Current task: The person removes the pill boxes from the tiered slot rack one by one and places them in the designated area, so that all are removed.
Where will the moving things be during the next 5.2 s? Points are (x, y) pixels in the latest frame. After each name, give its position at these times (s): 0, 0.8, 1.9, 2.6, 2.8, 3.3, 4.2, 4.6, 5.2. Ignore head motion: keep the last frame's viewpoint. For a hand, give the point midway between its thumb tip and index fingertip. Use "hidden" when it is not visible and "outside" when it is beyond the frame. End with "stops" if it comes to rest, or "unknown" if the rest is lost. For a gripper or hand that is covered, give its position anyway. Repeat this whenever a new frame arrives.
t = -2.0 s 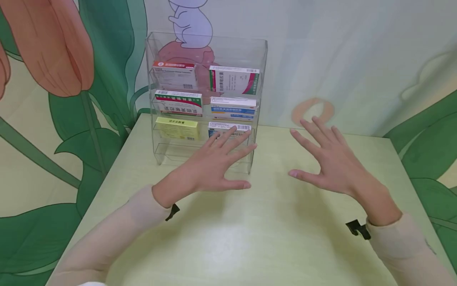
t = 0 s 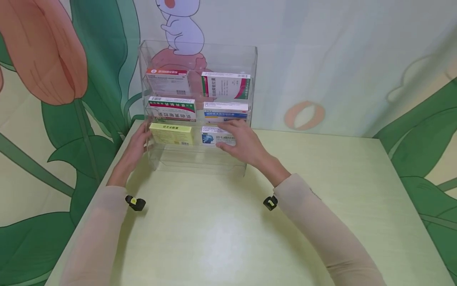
white pill box with blue picture: (220, 137) (221, 138) (273, 112) (288, 129) (284, 135) (278, 150) stops
right hand: (219, 136) (223, 135) (282, 114) (290, 131) (287, 136) (281, 148) (280, 150) (280, 150) (279, 143)

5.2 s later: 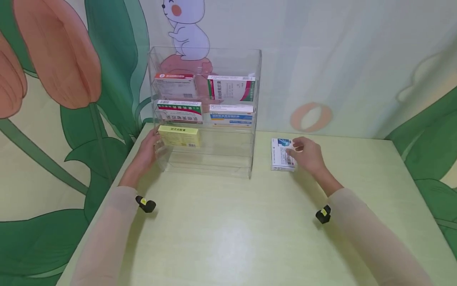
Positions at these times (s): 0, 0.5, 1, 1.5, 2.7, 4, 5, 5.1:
yellow pill box: (180, 136) (180, 136) (180, 136) (180, 136) (188, 133) (309, 130) (311, 153) (311, 153)
right hand: (285, 145) (244, 120) (188, 134) (181, 140) (204, 135) (311, 130) (313, 150) (313, 150)

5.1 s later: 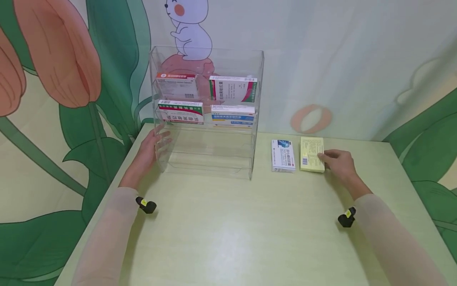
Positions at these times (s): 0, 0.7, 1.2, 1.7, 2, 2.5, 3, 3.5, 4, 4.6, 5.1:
white pill box with blue and orange stripes: (233, 115) (233, 115) (233, 115) (233, 115) (233, 115) (233, 115) (231, 116) (232, 116) (232, 117) (228, 110) (260, 92)
right hand: (313, 152) (311, 156) (310, 157) (303, 139) (279, 117) (236, 112) (229, 117) (229, 116) (231, 115) (236, 109) (271, 95)

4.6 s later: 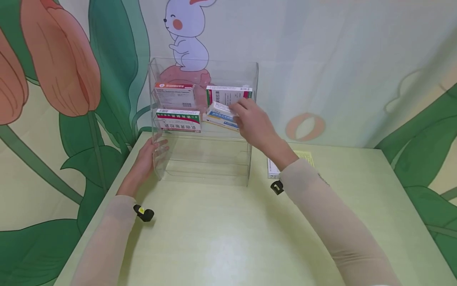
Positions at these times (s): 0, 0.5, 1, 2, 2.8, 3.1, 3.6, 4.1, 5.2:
white pill box with blue and orange stripes: (224, 118) (255, 101) (303, 108) (335, 163) (332, 167) stops
right hand: (232, 116) (266, 103) (307, 111) (337, 160) (334, 164) (334, 164) (334, 166) (321, 147) (204, 118)

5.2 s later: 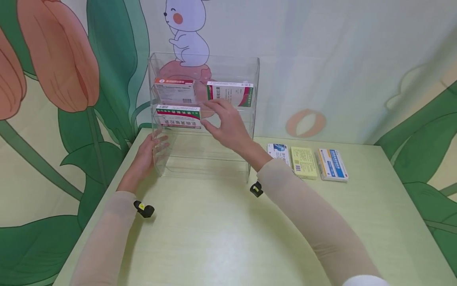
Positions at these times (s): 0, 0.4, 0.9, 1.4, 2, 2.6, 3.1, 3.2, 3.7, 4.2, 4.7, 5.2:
white pill box with green and red bands: (179, 117) (179, 117) (178, 115) (187, 108) (196, 106) (252, 105) (284, 134) (287, 142) (290, 171) (283, 187) (283, 191) (282, 194)
right hand: (204, 115) (184, 118) (184, 123) (201, 112) (211, 110) (263, 110) (290, 137) (293, 145) (293, 172) (287, 184) (286, 188) (286, 191)

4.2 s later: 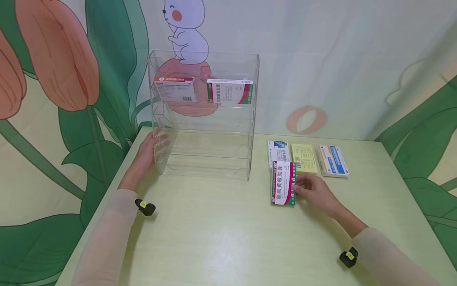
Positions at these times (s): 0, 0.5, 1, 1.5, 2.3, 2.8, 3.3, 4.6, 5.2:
white pill box with green and red bands: (230, 91) (230, 91) (230, 91) (230, 91) (230, 91) (230, 91) (230, 91) (230, 94) (228, 75)
right hand: (288, 181) (287, 185) (286, 188) (286, 189) (287, 190) (286, 141) (248, 91) (232, 91) (241, 82)

